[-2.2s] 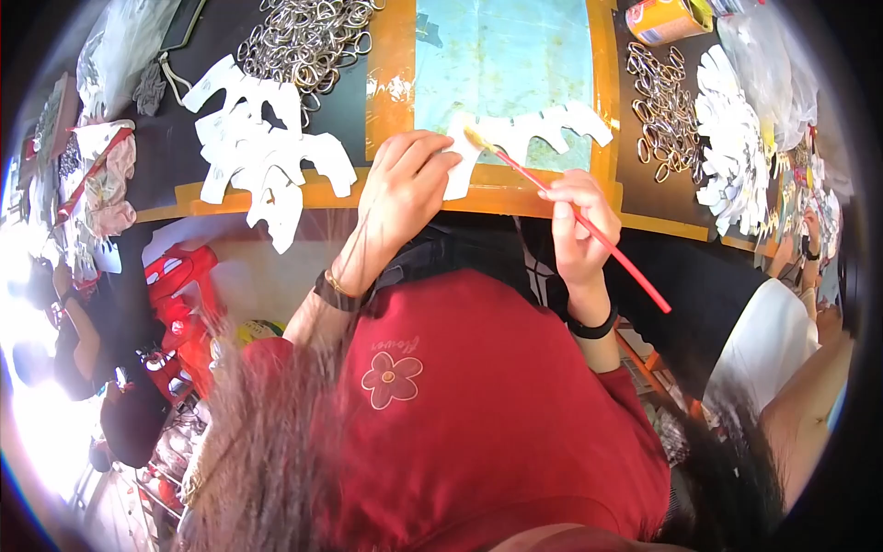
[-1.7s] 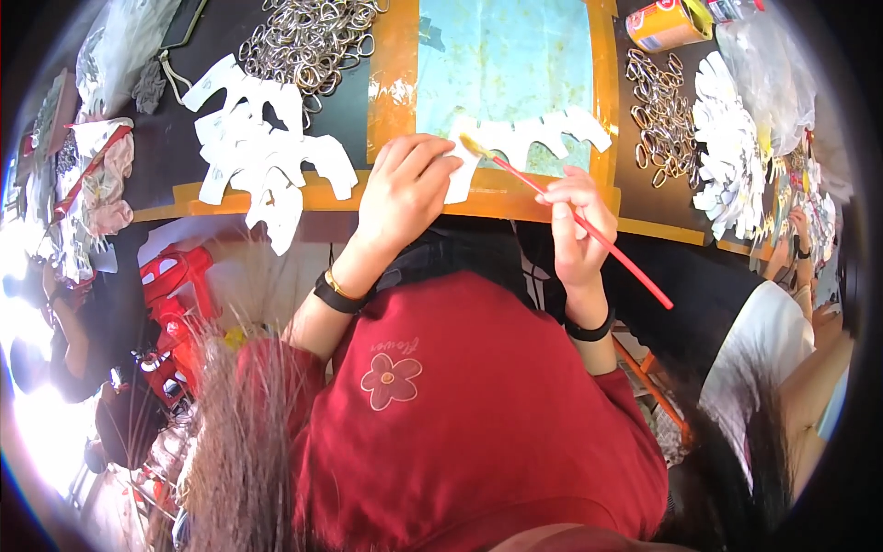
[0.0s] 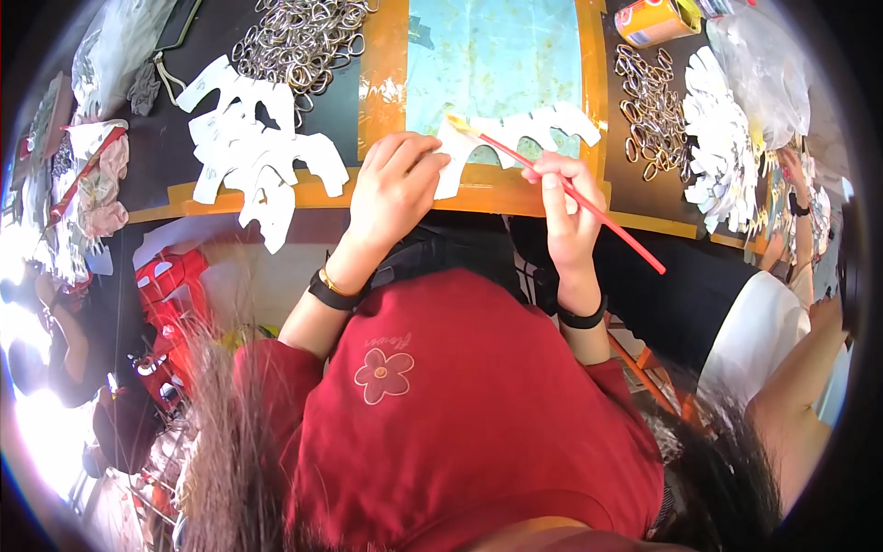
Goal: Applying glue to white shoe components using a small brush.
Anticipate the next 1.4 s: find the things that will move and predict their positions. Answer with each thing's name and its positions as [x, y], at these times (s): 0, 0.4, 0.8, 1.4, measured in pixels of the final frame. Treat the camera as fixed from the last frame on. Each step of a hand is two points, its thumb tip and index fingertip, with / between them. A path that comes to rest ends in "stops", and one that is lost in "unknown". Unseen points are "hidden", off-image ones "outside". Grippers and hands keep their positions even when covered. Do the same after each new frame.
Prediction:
red-handled glue brush: [556, 189] [570, 200] [559, 200] [575, 194]
left hand: [429, 164]/[441, 160] [430, 164]/[442, 160] [431, 162]/[443, 159] [321, 187]/[340, 173]
right hand: [550, 174]/[542, 173] [555, 182]/[547, 180] [547, 178]/[540, 178] [568, 186]/[561, 182]

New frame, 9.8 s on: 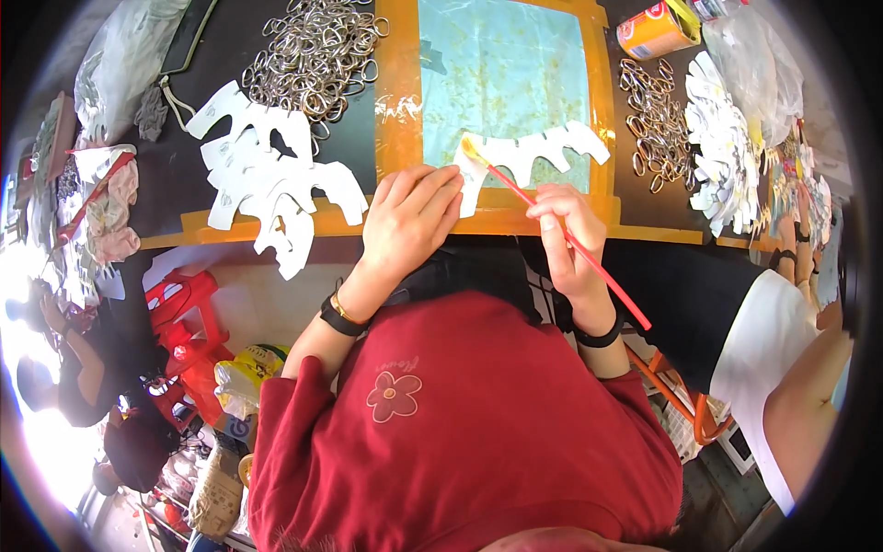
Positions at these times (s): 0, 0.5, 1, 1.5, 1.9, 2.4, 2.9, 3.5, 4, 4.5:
red-handled glue brush: [559, 228] [579, 230] [562, 214] [575, 213] [571, 212] [564, 217] [562, 221] [567, 226] [571, 238] [598, 238]
white notched shoe component: [257, 113] [257, 113] [257, 113] [257, 113] [229, 129] [99, 154] [271, 87] [263, 111] stops
left hand: [452, 194]/[458, 180] [451, 193]/[458, 179] [446, 197]/[452, 186] [278, 190]/[260, 183] [221, 140]/[226, 150] [110, 228]/[115, 226] [385, 182]/[373, 172] [460, 194]/[464, 185] stops
right hand: [549, 214]/[543, 211] [563, 215]/[557, 214] [558, 205]/[549, 205] [567, 204]/[556, 200] [561, 203]/[552, 199] [551, 203]/[545, 203] [547, 208]/[543, 207] [555, 215]/[551, 213] [554, 219]/[549, 220] [589, 223]/[581, 222]

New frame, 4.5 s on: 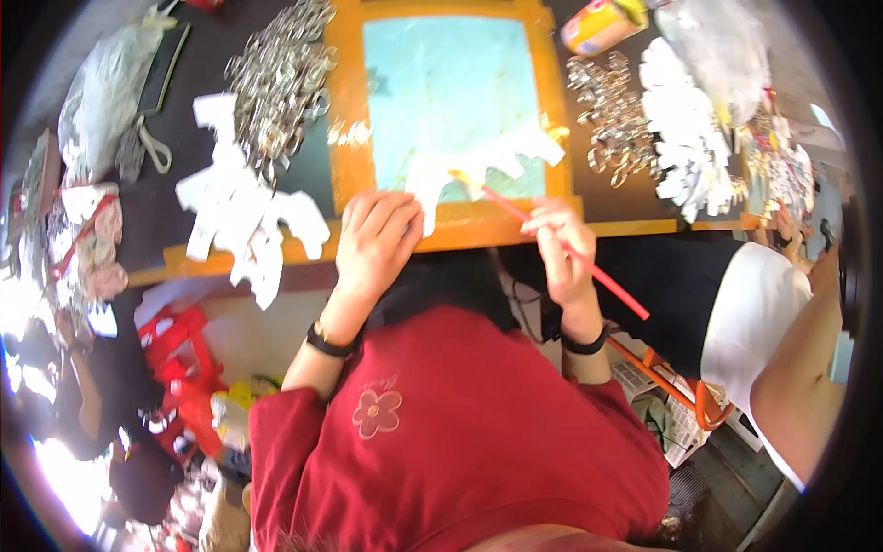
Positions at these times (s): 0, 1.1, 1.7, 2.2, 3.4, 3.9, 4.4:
red-handled glue brush: [550, 239] [659, 29] [708, 77] [677, 92] [538, 232] stops
right hand: [540, 225]/[532, 226] [629, 19]/[630, 24] [690, 58]/[681, 58] [688, 96]/[679, 86] [535, 237]/[531, 227] [523, 233]/[517, 227] [527, 227]/[522, 223]

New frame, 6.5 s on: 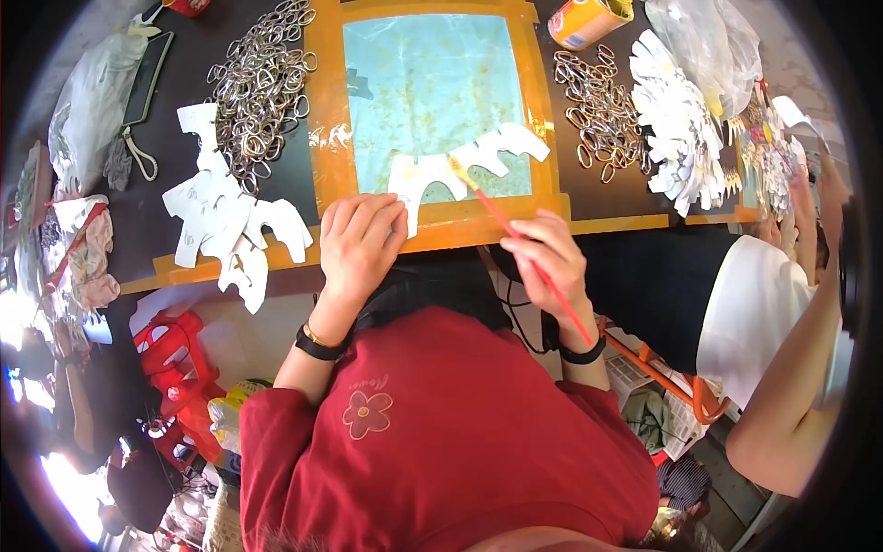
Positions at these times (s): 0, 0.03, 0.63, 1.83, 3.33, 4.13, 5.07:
red-handled glue brush: [527, 248] [534, 243] [542, 233] [679, 146] [716, 103] [567, 226] [563, 231]
left hand: [396, 210]/[397, 207] [396, 211]/[396, 207] [416, 223]/[419, 206] [450, 222]/[454, 194] stops
right hand: [526, 244]/[519, 235] [526, 244]/[519, 236] [529, 229]/[521, 222] [702, 159]/[686, 151] [715, 82]/[700, 85] [559, 220]/[555, 213] [554, 215]/[548, 210]

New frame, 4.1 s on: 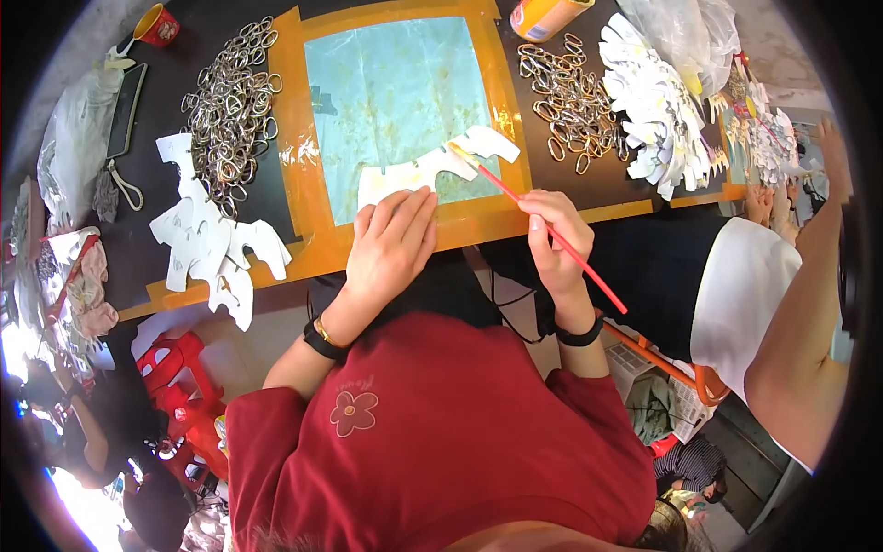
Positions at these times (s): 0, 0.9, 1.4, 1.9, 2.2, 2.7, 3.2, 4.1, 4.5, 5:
red-handled glue brush: [541, 221] [536, 226] [545, 223] [555, 216] [555, 212] [545, 215] [550, 225] [633, 137] [681, 59] [711, 80]
right hand: [533, 215]/[528, 208] [527, 211]/[520, 207] [530, 209]/[524, 202] [541, 204]/[536, 198] [542, 206]/[536, 198] [538, 211]/[532, 200] [545, 215]/[539, 206] [669, 170]/[642, 137] [689, 51]/[658, 21] [713, 56]/[685, 49]

